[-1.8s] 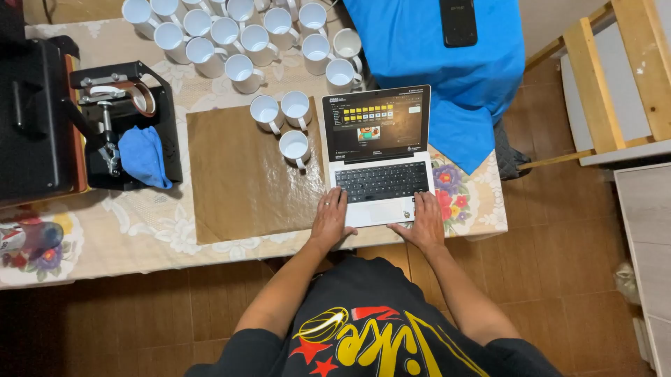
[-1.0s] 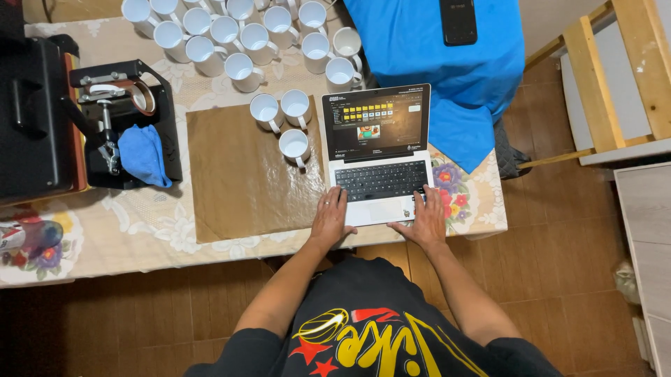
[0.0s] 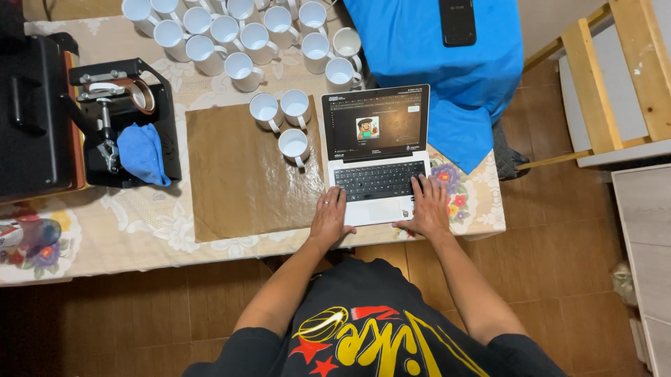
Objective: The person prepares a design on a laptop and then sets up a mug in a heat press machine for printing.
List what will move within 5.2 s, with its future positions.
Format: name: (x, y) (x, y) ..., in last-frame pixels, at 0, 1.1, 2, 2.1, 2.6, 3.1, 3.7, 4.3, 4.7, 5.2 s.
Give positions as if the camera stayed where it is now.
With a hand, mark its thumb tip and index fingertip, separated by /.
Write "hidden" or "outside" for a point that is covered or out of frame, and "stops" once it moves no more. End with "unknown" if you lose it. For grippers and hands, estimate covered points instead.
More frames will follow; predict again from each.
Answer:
left hand: (357, 235)/(346, 191) (357, 233)/(345, 191) (374, 207)/(359, 185) (375, 205)/(361, 184) (375, 205)/(360, 184) (377, 199)/(359, 183) (378, 197)/(360, 183) (374, 197)/(361, 186) (366, 195)/(369, 179) (374, 190)/(371, 178)
right hand: (394, 227)/(413, 177) (378, 222)/(373, 214) (393, 190)/(412, 168) (395, 189)/(414, 167) (395, 195)/(410, 171) (394, 199)/(409, 171) (387, 205)/(397, 178) (384, 210)/(391, 184) stops

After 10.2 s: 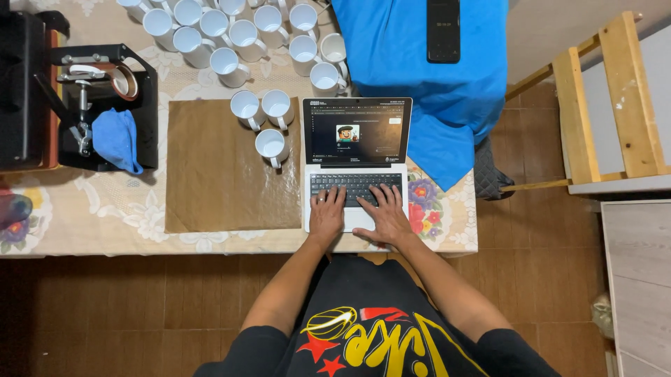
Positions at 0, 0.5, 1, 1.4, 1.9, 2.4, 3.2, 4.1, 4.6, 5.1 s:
right hand: (352, 232)/(357, 199) (352, 229)/(361, 195) (352, 230)/(360, 195) (351, 229)/(359, 194) (356, 212)/(376, 180) (346, 229)/(354, 195) (348, 223)/(359, 194) (362, 220)/(377, 190) (363, 219)/(380, 189) (368, 216)/(385, 189)

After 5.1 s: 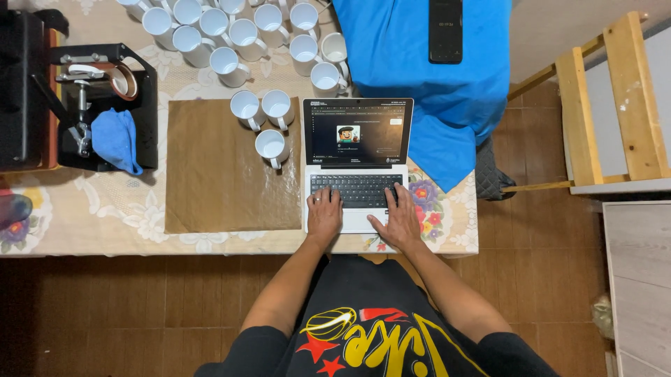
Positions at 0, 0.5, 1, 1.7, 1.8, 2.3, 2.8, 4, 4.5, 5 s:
left hand: (342, 201)/(338, 192) (341, 201)/(337, 192) (341, 201)/(337, 192) (342, 202)/(337, 193) (341, 202)/(336, 192) (284, 222)/(278, 213) (106, 163)/(84, 157) (88, 80)/(99, 100) (101, 82)/(107, 103) (99, 81)/(102, 104)
right hand: (368, 216)/(386, 189) (368, 215)/(385, 188) (368, 216)/(384, 191) (367, 216)/(384, 192) (363, 219)/(380, 194) (310, 239)/(309, 229) (207, 196)/(209, 182) (162, 154)/(167, 156) (163, 159)/(166, 159) (165, 160)/(169, 160)

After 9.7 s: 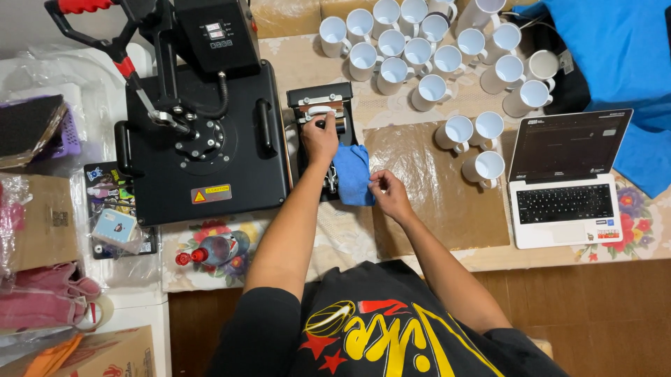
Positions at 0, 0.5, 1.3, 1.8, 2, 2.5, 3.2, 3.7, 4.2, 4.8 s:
right hand: (370, 184)/(371, 178) (369, 183)/(370, 180) (377, 185)/(379, 180) (368, 187)/(372, 179) (369, 186)/(371, 180) (372, 185)/(372, 182) (376, 190)/(380, 185) (362, 188)/(365, 183) (363, 184)/(365, 180) (431, 273)/(429, 273)

